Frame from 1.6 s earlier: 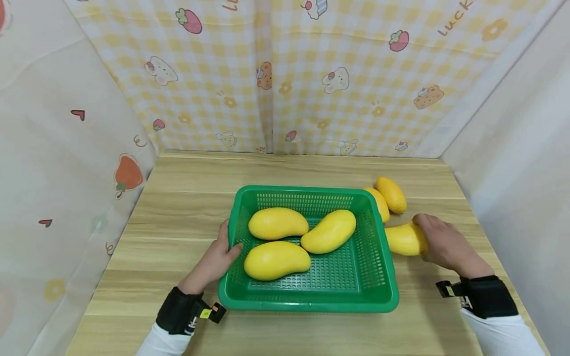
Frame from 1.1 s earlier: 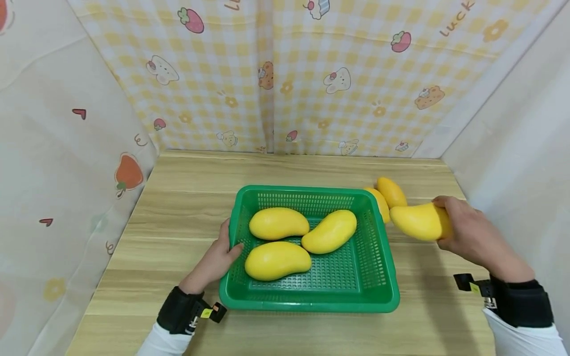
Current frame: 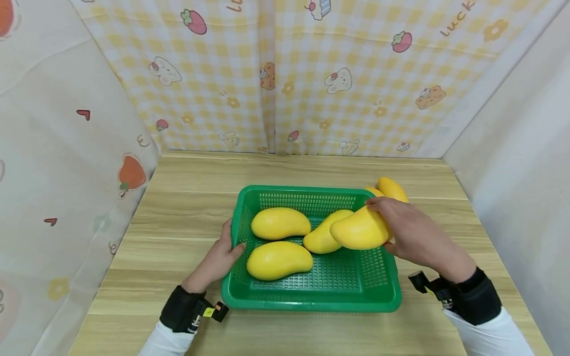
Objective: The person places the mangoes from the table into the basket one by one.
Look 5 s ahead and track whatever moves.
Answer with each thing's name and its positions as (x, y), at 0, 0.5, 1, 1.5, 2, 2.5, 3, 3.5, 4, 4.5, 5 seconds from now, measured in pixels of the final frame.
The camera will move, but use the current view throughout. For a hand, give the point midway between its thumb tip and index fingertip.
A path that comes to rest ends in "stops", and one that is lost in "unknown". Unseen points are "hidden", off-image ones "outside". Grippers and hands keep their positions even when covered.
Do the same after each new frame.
large yellow mango: (362, 229) (341, 244) (341, 254) (339, 266) (335, 265) (332, 266) (329, 266) (329, 269) (335, 265) stops
right hand: (376, 227) (353, 239) (350, 245) (345, 253) (341, 256) (337, 261) (336, 268) (331, 271) (340, 237) (362, 205) (390, 193)

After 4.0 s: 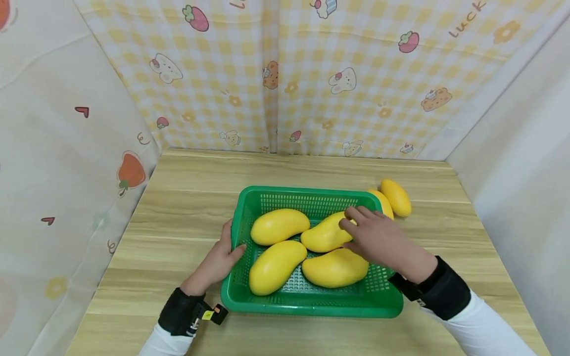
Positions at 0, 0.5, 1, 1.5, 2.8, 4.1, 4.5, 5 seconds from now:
small orange-yellow mango: (384, 205) (384, 205) (384, 205) (380, 203) (382, 204) (383, 214) (375, 223) (361, 245)
right hand: (341, 241) (365, 209) (393, 197) (383, 200) (380, 204) (381, 215) (372, 225) (358, 248)

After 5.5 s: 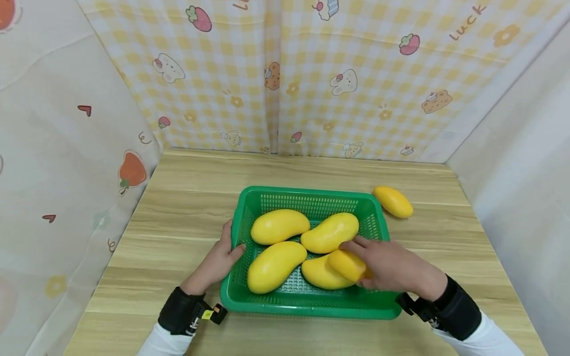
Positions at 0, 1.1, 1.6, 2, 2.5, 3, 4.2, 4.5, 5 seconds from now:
small orange-yellow mango: (349, 265) (352, 287) stops
small orange-yellow mango: (393, 202) (393, 202) (393, 202) (393, 202) (393, 202) (393, 202) (389, 197) (386, 201) (383, 195)
right hand: (347, 268) (350, 292) (350, 293) (360, 265) (376, 230) (388, 209) (386, 210) (387, 204) (385, 200)

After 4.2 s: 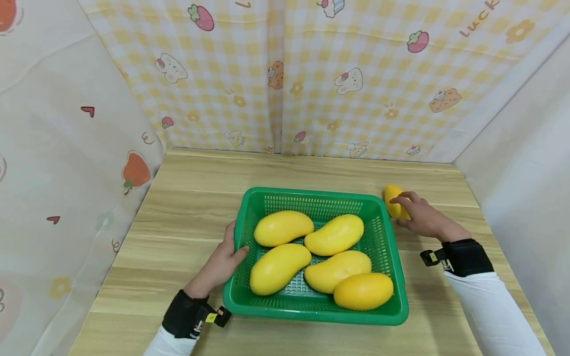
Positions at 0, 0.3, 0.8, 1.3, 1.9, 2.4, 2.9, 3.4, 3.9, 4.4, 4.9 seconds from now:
small orange-yellow mango: (396, 202) (393, 206) (392, 201) (392, 202) (395, 209) (405, 196) (374, 201) (332, 232) (303, 265) (291, 285) (291, 290)
right hand: (391, 212) (393, 206) (391, 202) (391, 203) (395, 209) (402, 196) (372, 203) (330, 233) (300, 266) (289, 286) (291, 293)

